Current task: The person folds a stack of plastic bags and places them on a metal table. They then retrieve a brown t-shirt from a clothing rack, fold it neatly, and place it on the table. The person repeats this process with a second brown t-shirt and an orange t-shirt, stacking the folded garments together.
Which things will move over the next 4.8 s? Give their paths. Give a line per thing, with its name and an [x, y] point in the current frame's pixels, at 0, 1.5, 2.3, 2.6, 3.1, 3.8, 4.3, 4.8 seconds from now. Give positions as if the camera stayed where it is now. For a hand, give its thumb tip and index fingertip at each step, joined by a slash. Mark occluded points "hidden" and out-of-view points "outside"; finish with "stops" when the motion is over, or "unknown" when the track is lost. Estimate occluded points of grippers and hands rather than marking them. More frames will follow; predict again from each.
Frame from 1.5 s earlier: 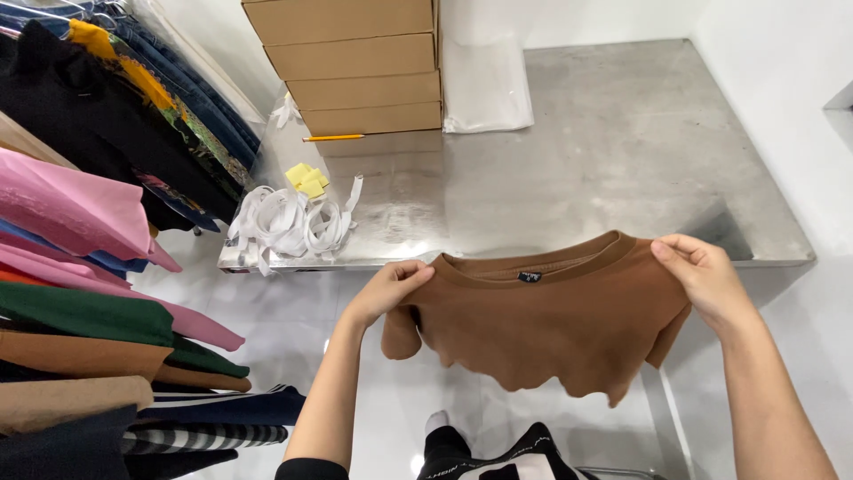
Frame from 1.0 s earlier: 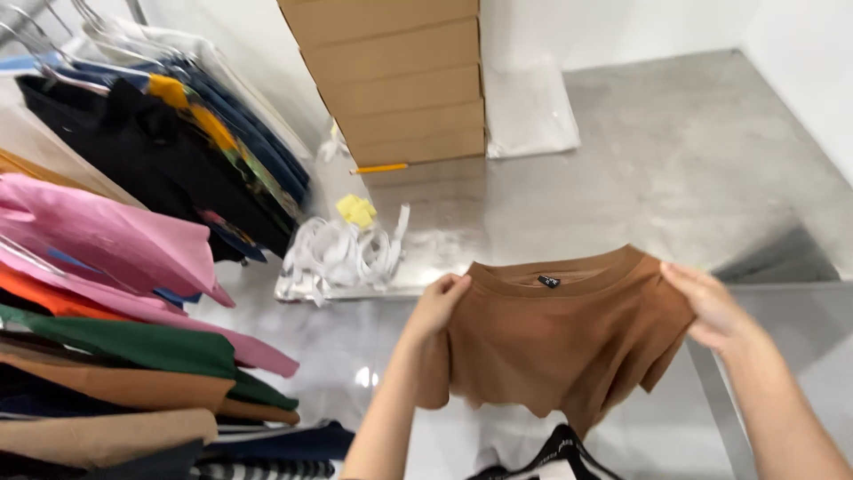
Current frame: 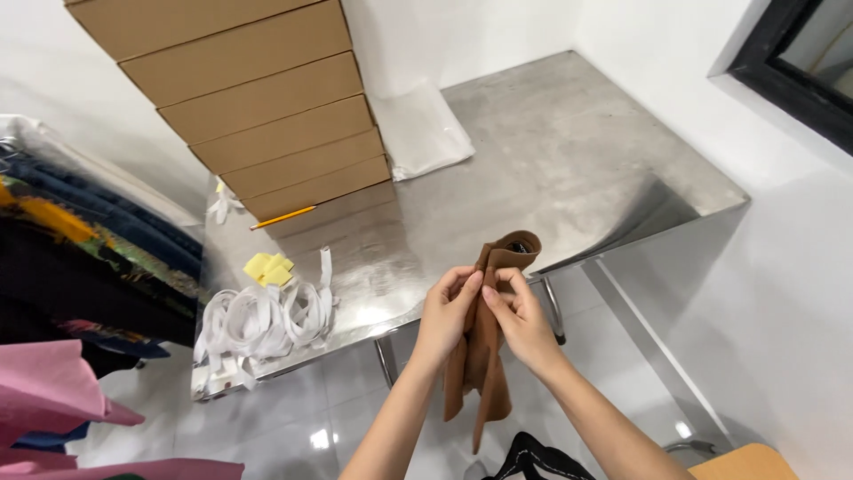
brown t-shirt: [482, 340] [573, 347] [734, 391] [749, 389] [836, 337] [825, 347] outside outside
left hand: [480, 273]/[485, 269] [529, 358]/[516, 352] [572, 311]/[571, 306] [609, 318]/[609, 313] [718, 294]/[708, 291] [627, 263]/[618, 269] [642, 260]/[636, 258] [681, 122]/[682, 124]
right hand: [485, 292]/[483, 283] [570, 299]/[583, 296] outside outside outside outside outside outside

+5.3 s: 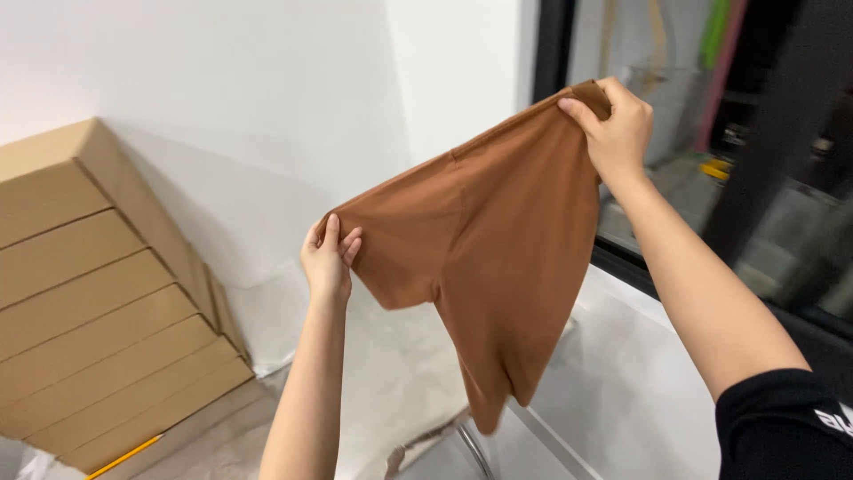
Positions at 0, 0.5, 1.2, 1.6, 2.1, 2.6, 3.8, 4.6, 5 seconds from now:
brown t-shirt: [500, 247] [416, 244] [404, 200] [377, 205] [398, 309] [401, 330] [410, 322] [402, 329] [410, 328]
left hand: [333, 218]/[335, 216] [280, 244]/[281, 243] [292, 207]/[298, 207] [274, 215]/[282, 215] [298, 365]/[309, 369] [310, 385]/[294, 381] [367, 391]/[361, 383] [361, 434]/[348, 413] [354, 439]/[350, 435]
right hand: [563, 96]/[585, 103] [425, 134]/[427, 134] [418, 103]/[420, 99] [424, 187]/[416, 176] [428, 405]/[425, 400] [455, 451]/[444, 446] [485, 401]/[494, 391] [417, 352]/[419, 346] [368, 343]/[379, 343]

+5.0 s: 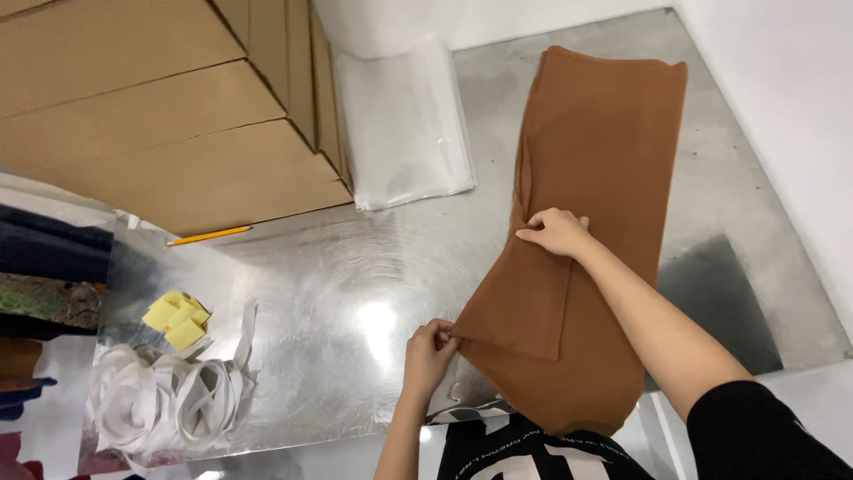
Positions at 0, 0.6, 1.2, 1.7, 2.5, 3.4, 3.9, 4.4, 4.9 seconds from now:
brown t-shirt: [586, 240] [579, 229] [573, 239] [568, 244] [573, 271] [587, 203] [586, 204] [583, 273] [583, 273]
left hand: [458, 342]/[455, 333] [440, 337]/[436, 335] [436, 339]/[436, 342] [446, 316]/[441, 327] [455, 376]/[465, 340] [481, 237]/[461, 208] [475, 280]/[466, 257] [463, 374]/[478, 350] [468, 361]/[480, 350]
right hand: [515, 230]/[527, 230] [498, 217]/[509, 210] [540, 220]/[537, 213] [646, 375]/[651, 379] [613, 426]/[604, 412] [658, 303]/[692, 281] [629, 331]/[647, 312] [632, 441]/[638, 408] [632, 420]/[617, 398]

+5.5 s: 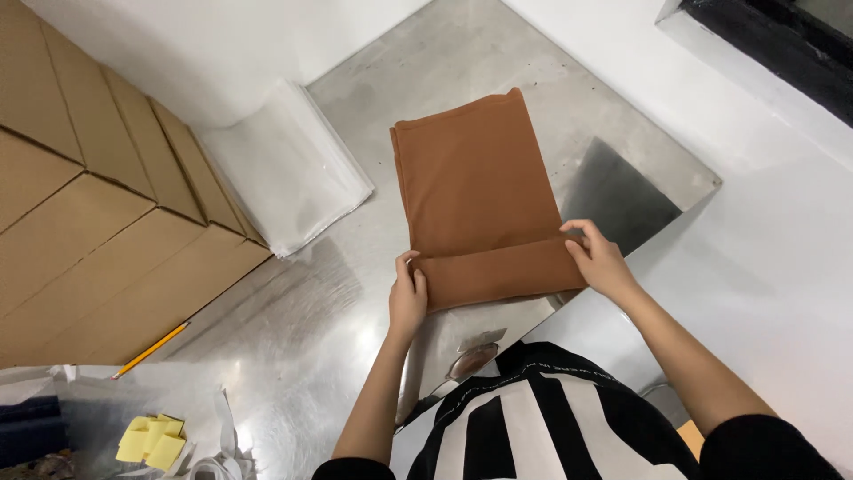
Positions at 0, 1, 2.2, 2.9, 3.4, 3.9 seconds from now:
brown t-shirt: [482, 207] [471, 180] [483, 194] [494, 217] [494, 216] [480, 219]
left hand: [416, 275]/[418, 256] [415, 252]/[389, 238] [432, 273]/[417, 252] [414, 263]/[403, 262] [433, 270]/[433, 235] [401, 241]/[404, 237]
right hand: [568, 246]/[563, 229] [560, 222]/[565, 196] [556, 263]/[548, 228] [587, 237]/[599, 215] [557, 248]/[554, 218] [520, 253]/[513, 226]

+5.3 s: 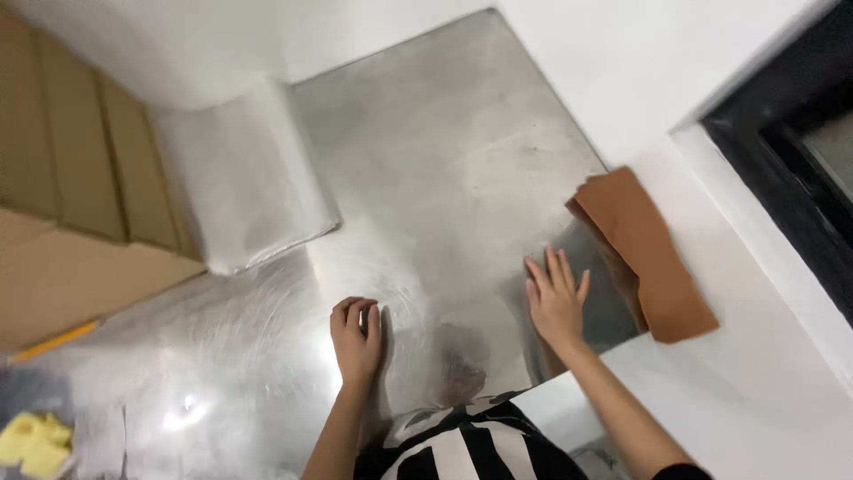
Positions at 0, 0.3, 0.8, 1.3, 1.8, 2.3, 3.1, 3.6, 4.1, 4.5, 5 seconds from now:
left hand: [375, 308]/[374, 306] [338, 344]/[345, 335] outside outside outside outside outside outside outside outside outside
right hand: [530, 280]/[526, 260] [375, 319]/[364, 309] outside outside outside outside unknown

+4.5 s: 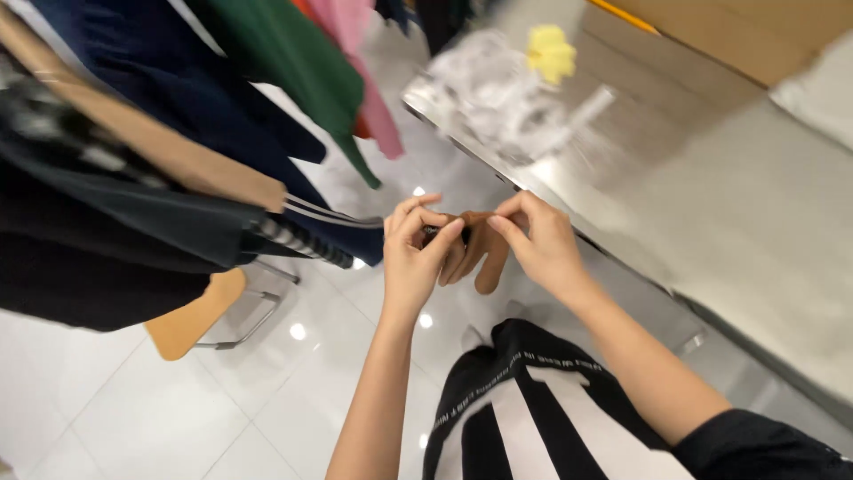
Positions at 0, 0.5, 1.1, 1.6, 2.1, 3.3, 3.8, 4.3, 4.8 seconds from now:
brown t-shirt: [476, 248] [642, 337] [800, 471] outside outside outside outside outside outside
left hand: [461, 222]/[448, 225] [667, 329]/[675, 297] [752, 406]/[772, 404] outside outside outside outside outside outside
right hand: [494, 219]/[499, 214] [702, 346]/[684, 344] outside outside outside outside outside outside outside

